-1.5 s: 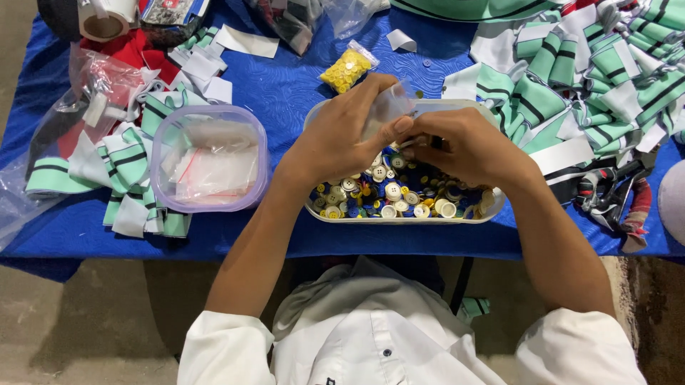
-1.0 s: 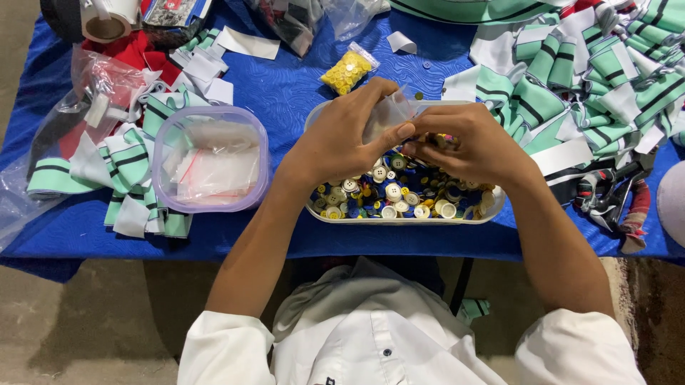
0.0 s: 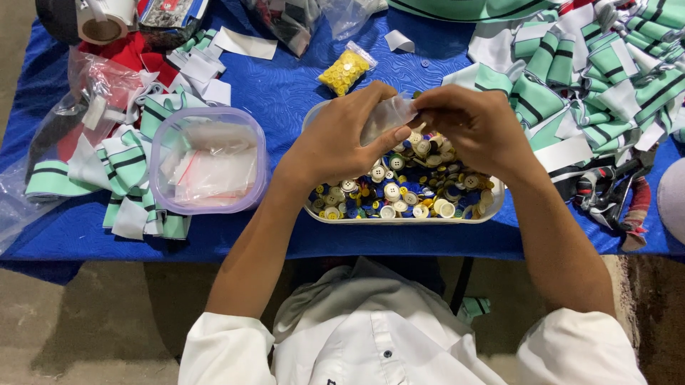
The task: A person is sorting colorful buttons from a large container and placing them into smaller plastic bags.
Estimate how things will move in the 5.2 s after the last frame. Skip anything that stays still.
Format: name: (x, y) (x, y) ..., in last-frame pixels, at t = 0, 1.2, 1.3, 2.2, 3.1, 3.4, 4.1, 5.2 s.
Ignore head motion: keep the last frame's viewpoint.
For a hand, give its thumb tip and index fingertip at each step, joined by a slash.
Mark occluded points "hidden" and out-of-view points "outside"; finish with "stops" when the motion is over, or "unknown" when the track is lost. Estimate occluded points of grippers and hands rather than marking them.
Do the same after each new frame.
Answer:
right hand: (429, 116)/(412, 104) (408, 152)/(400, 141) (409, 152)/(402, 140) (423, 115)/(412, 111) (411, 161)/(402, 153) (416, 140)/(398, 130) (418, 131)/(407, 123) (419, 140)/(412, 130)

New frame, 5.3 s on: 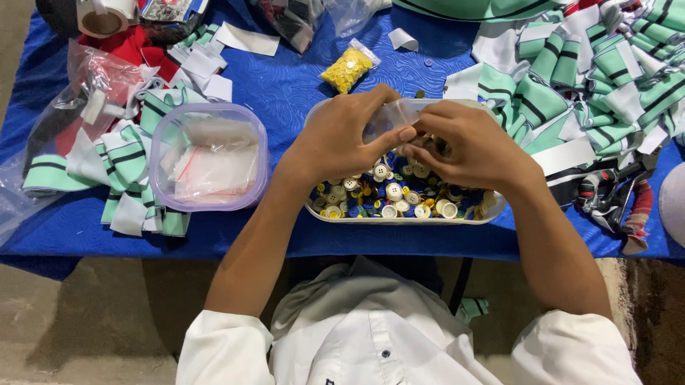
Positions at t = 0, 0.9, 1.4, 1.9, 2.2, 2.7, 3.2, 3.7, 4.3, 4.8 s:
green button: hidden (413, 145) (423, 131) (416, 128) (405, 136) stops
left hand: (412, 134)/(402, 109) (412, 133)/(399, 110) (411, 127)/(396, 108) (409, 126)/(393, 110) (408, 125)/(394, 108) (408, 124)/(393, 107) (407, 123)/(393, 108) (410, 131)/(394, 110) (416, 150)/(406, 121) (413, 139)/(403, 115)
right hand: (410, 150)/(412, 140) (421, 136)/(404, 130) (437, 116)/(417, 109) (422, 137)/(410, 115) (420, 138)/(410, 117) (429, 117)/(419, 122) (420, 145)/(411, 128) (425, 132)/(423, 117) (426, 129)/(433, 119) (436, 104)/(430, 105)

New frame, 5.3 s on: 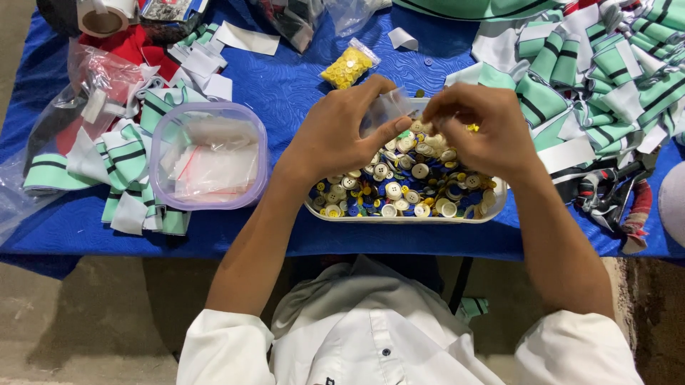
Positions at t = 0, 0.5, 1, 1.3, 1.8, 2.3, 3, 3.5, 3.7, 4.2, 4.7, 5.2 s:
small clear zip bag: (387, 108) (386, 109) (386, 110) (386, 110) (391, 121) (393, 117) (411, 100) (403, 103) (398, 117) (398, 131) (393, 107) (392, 104)
left hand: (410, 124)/(397, 99) (410, 125)/(398, 99) (410, 126)/(397, 101) (409, 124)/(396, 100) (413, 139)/(400, 109) (412, 147)/(412, 91) (399, 132)/(402, 108) (404, 133)/(401, 85) (406, 141)/(413, 96) (411, 159)/(418, 109) (414, 134)/(410, 85) (414, 127)/(412, 75)
right hand: (437, 117)/(425, 112) (422, 168)/(395, 150) (408, 162)/(401, 148) (414, 144)/(406, 135) (428, 113)/(419, 105) (421, 129)/(411, 107) (438, 102)/(433, 95) (433, 112)/(425, 104) (427, 120)/(422, 120) (420, 140)/(416, 140) (413, 143)/(413, 147) (404, 174)/(392, 162)

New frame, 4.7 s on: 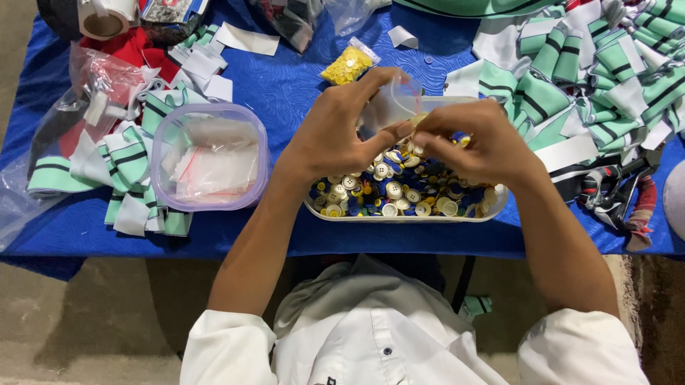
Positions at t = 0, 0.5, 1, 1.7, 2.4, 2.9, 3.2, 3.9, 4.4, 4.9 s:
small clear zip bag: (391, 106) (389, 103) (389, 107) (389, 121) (392, 129) (385, 115) stops
left hand: (412, 133)/(407, 83) (411, 126)/(409, 73) (410, 127)/(412, 84) (414, 140)/(409, 103) (412, 147)/(420, 114) (409, 133)/(410, 94) (407, 133)/(409, 94) (410, 134)/(410, 97) (411, 134)/(409, 97) (410, 134)/(412, 104)
right hand: (412, 142)/(412, 146) (403, 172)/(391, 161) (411, 143)/(408, 131) (421, 139)/(427, 135) (429, 117)/(419, 112) (394, 182)/(378, 160) (403, 172)/(387, 164) (422, 133)/(401, 126) (417, 144)/(403, 131) (424, 114)/(421, 99)

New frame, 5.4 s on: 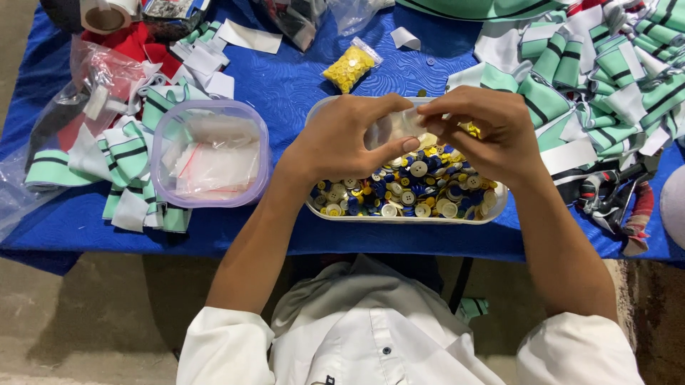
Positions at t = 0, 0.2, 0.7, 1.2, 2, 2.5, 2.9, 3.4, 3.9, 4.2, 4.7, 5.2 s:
small clear zip bag: (394, 127) (392, 118) (391, 111) (390, 113) (392, 114) (393, 115) (398, 128) (395, 115) stops
left hand: (413, 144)/(418, 112) (414, 133)/(416, 106) (413, 127)/(414, 100) (414, 128)/(415, 100) (415, 129)/(414, 101) (417, 130)/(413, 104) (421, 145)/(421, 119) (417, 136)/(415, 104) stops
right hand: (427, 125)/(418, 109) (443, 104)/(431, 95) (404, 180)/(391, 162) (434, 136)/(412, 127) (428, 137)/(414, 128) (441, 121)/(439, 107) (445, 109)/(439, 94) (423, 132)/(421, 124) (412, 185)/(391, 148) (416, 168)/(390, 143) (424, 133)/(411, 144) (418, 150)/(411, 146)

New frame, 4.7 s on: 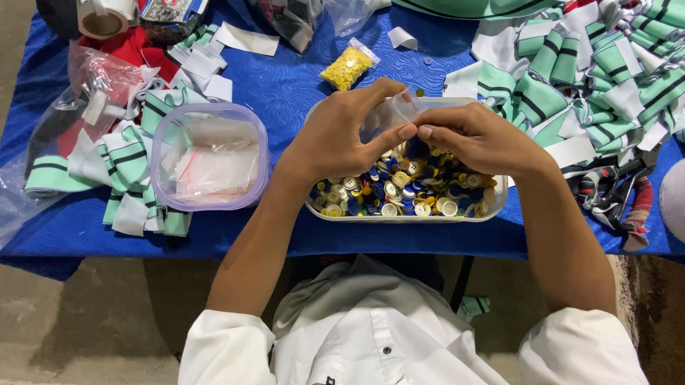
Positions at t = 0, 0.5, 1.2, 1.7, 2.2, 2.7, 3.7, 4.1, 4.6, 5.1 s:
small clear zip bag: (390, 113) (390, 115) (392, 123) (392, 126) (388, 113) (390, 115) (392, 115) (409, 104) (407, 104) (392, 106)
left hand: (414, 133)/(407, 103) (412, 133)/(408, 103) (414, 137)/(411, 112) (415, 143)/(410, 113) (412, 132)/(404, 102) (414, 136)/(402, 106) (409, 143)/(404, 91) (396, 138)/(401, 105) (400, 139)/(401, 115) (404, 136)/(402, 74)
right hand: (420, 132)/(408, 143) (415, 149)/(408, 145) (422, 116)/(422, 105) (427, 111)/(421, 105) (410, 149)/(405, 141) (417, 134)/(411, 132) (410, 135)/(405, 116) (439, 106)/(430, 95) (435, 105)/(426, 99) (418, 124)/(412, 103)

